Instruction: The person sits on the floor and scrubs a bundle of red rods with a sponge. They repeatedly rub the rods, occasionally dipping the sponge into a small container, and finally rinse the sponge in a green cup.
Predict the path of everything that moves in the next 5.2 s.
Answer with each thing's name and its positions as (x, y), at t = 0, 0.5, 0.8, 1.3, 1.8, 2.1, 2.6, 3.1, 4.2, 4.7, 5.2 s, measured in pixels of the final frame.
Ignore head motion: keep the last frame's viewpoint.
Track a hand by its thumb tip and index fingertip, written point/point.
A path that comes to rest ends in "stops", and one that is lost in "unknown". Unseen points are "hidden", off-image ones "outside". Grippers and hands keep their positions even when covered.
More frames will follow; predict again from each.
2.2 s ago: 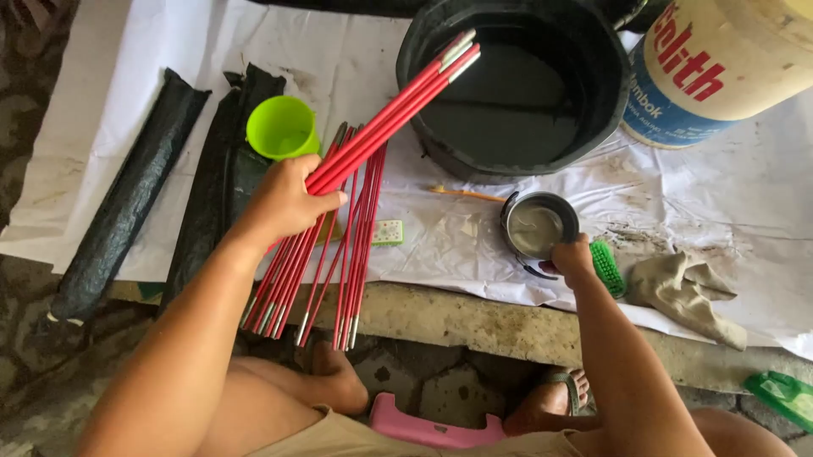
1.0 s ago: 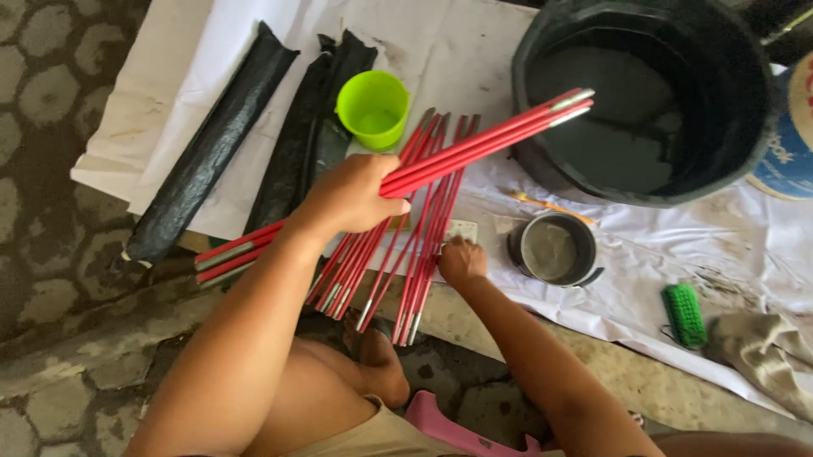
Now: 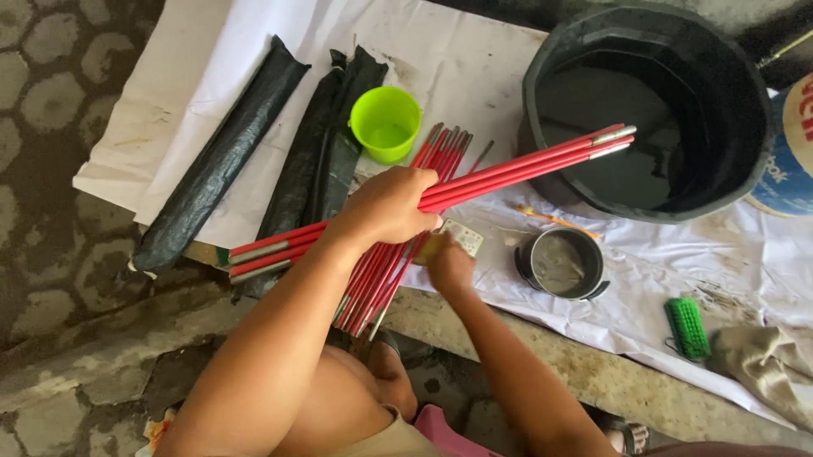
bundle of red rods: (429, 201) (449, 201) (467, 202) (474, 204) (498, 210) (529, 212) (622, 271) (610, 329) (631, 341) (640, 345) (625, 338)
yellow and green sponge: (433, 248) (547, 255) (555, 260) (547, 254) (573, 247) (606, 260) (789, 289) (741, 317) (773, 261) outside (780, 280)
left hand: (434, 221)/(421, 205) (454, 224)/(440, 207) (473, 226)/(459, 210) (482, 233)/(467, 216) (505, 238)/(490, 218) (543, 242)/(521, 220) (630, 290)/(643, 287) (641, 353)/(636, 346) (652, 349)/(641, 361) (663, 359)/(638, 385) (650, 359)/(637, 369)
right hand: (433, 258)/(448, 235) (573, 249)/(566, 245) (536, 272)/(553, 251) (533, 260)/(538, 252) (562, 247)/(565, 248) (583, 249)/(591, 240) (636, 266)/(661, 232) (608, 281)/(624, 262) (706, 245)/(695, 241) (749, 235)/(717, 247) (675, 247)/(694, 230)

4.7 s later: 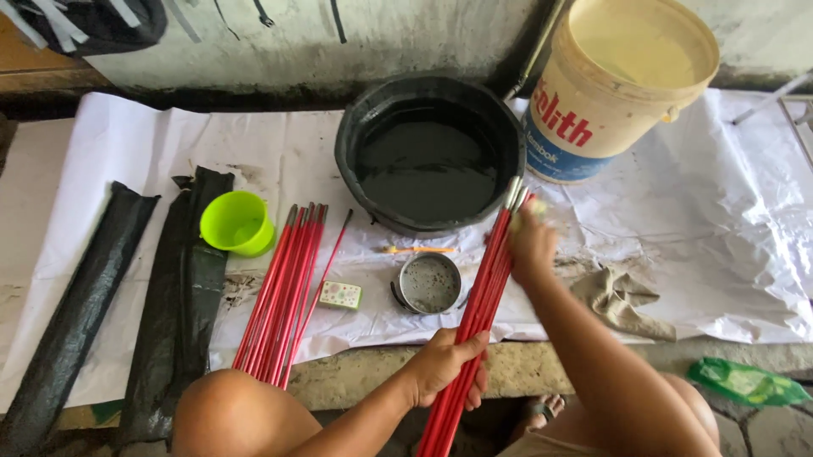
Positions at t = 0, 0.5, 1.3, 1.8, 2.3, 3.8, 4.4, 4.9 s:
yellow and green sponge: (526, 216) (479, 245) (524, 215) (501, 245) (511, 238) (527, 205) (537, 205) (519, 226)
left hand: (488, 330)/(485, 360) (480, 335)/(479, 347) (493, 347)/(492, 359) (486, 329)/(487, 364) (458, 310)/(497, 339) (494, 350)/(472, 342) (494, 351)/(482, 350) (480, 335)/(477, 337)
right hand: (519, 212)/(507, 228) (466, 240)/(481, 222) (529, 214)/(520, 219) (507, 226)/(490, 228) (528, 202)/(500, 224) (523, 193)/(530, 193) (552, 181)/(537, 196) (523, 201)/(517, 215)

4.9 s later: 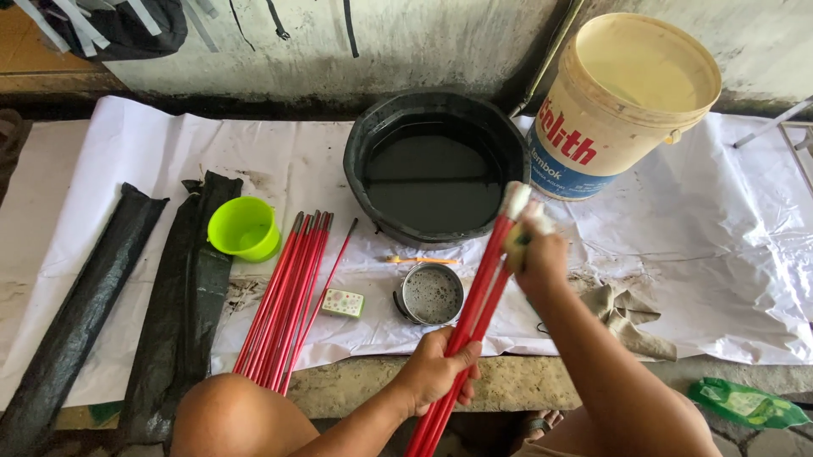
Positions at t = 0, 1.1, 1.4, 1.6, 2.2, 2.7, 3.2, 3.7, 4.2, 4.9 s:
bundle of red rods: (467, 330) (452, 320) (461, 330) (457, 339) (463, 342) (460, 333) (438, 291) (393, 248) (405, 262) (446, 265)
yellow and green sponge: (521, 237) (469, 297) (487, 268) (468, 269) (501, 220) (501, 225) (444, 248) (447, 267) (454, 270) (498, 239)
left hand: (480, 344)/(477, 346) (474, 339)/(473, 333) (481, 351)/(485, 330) (475, 367)/(480, 330) (485, 354)/(473, 354) (476, 365)/(462, 373) (457, 281)/(449, 257) (350, 206)/(367, 226) (347, 228)/(344, 240) (432, 291)/(424, 298)
right hand: (525, 213)/(518, 227) (478, 252)/(475, 277) (493, 248)/(503, 240) (456, 262)/(474, 222) (487, 237)/(493, 218) (504, 214)/(480, 238) (432, 238)/(434, 235) (438, 292)/(450, 263) (446, 293)/(448, 261) (496, 247)/(489, 222)

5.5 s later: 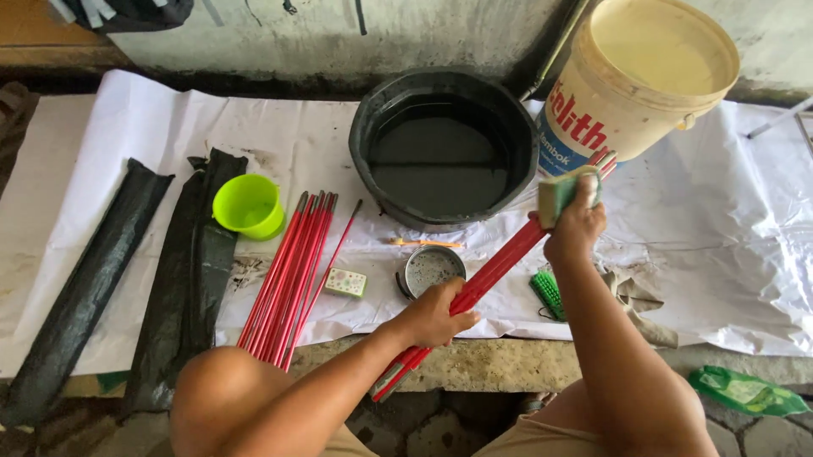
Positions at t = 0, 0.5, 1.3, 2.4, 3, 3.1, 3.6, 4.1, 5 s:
bundle of red rods: (489, 275) (471, 261) (466, 266) (445, 252) (449, 264) (444, 261) (454, 270) (451, 258) (474, 283)
yellow and green sponge: (565, 197) (508, 210) (576, 174) (463, 261) (488, 223) (462, 265) (530, 199) (496, 218) (568, 190)
left hand: (474, 318)/(471, 299) (470, 294)/(467, 290) (474, 283)/(473, 278) (468, 280)/(457, 290) (471, 291)/(460, 303) (466, 289)/(456, 296) (466, 300)/(459, 287) (461, 290)/(457, 277) (477, 304)/(467, 308)
right hand: (561, 175)/(569, 191) (514, 225)/(511, 198) (556, 175)/(603, 171) (455, 265)/(461, 243) (473, 238)/(485, 217) (453, 272)/(463, 246) (511, 198)/(536, 186) (484, 223)/(505, 210) (579, 180)/(579, 178)

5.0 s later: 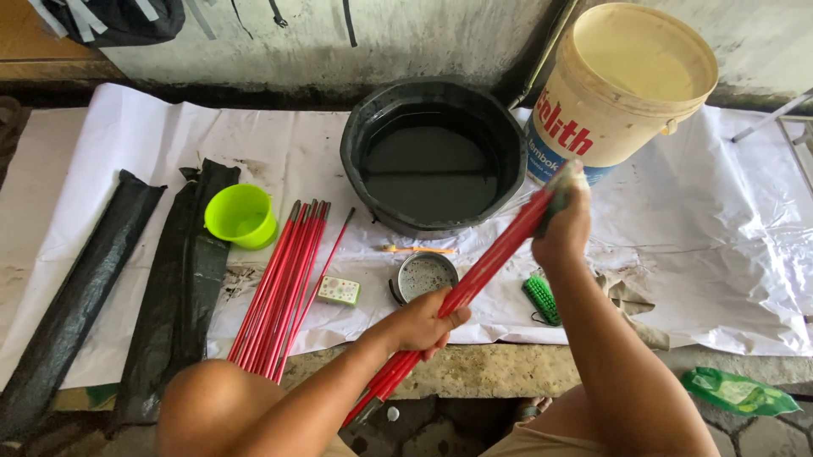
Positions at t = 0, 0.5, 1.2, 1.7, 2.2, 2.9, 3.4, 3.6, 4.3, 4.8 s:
bundle of red rods: (467, 289) (470, 282) (455, 279) (464, 284) (444, 284) (454, 292) (453, 291) (450, 291) (456, 305) (461, 300)
yellow and green sponge: (559, 197) (589, 187) (491, 238) (569, 194) (502, 220) (550, 208) (542, 209) (508, 220) (538, 213) (539, 213)
left hand: (470, 310)/(461, 314) (465, 300)/(457, 309) (460, 282)/(457, 297) (461, 295)/(456, 303) (458, 298)/(447, 289) (465, 328)/(448, 299) (460, 325)/(449, 300) (462, 315)/(453, 293) (476, 321)/(469, 301) (463, 321)/(463, 293)
right hand: (568, 186)/(569, 185) (591, 180)/(591, 181) (494, 212)/(501, 216) (565, 175)/(575, 185) (494, 223)/(537, 196) (546, 197)/(564, 182) (549, 191)/(566, 189) (511, 197)/(569, 181) (532, 200)/(572, 201) (532, 201)/(573, 192)

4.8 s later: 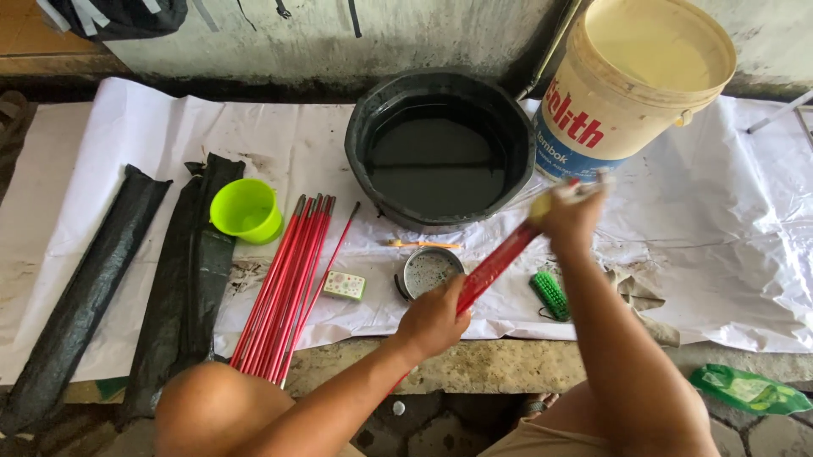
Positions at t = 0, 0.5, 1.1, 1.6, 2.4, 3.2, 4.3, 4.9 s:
bundle of red rods: (467, 294) (467, 303) (453, 272) (449, 279) (457, 291) (457, 270) (465, 301) (464, 296)
yellow and green sponge: (549, 206) (561, 195) (475, 245) (480, 241) (521, 210) (499, 216) (581, 186) (536, 204)
left hand: (470, 315)/(470, 287) (481, 315)/(476, 284) (470, 282)/(470, 258) (471, 272)/(469, 272) (476, 296)/(474, 287) (479, 278)/(472, 275) (488, 305)/(476, 310) (484, 306)/(476, 303)
right hand: (542, 193)/(584, 185) (564, 177)/(581, 188) (458, 243)/(478, 231) (475, 235)/(497, 217) (525, 198)/(510, 199) (509, 213)/(508, 209) (577, 167)/(592, 176) (551, 184)/(561, 197)

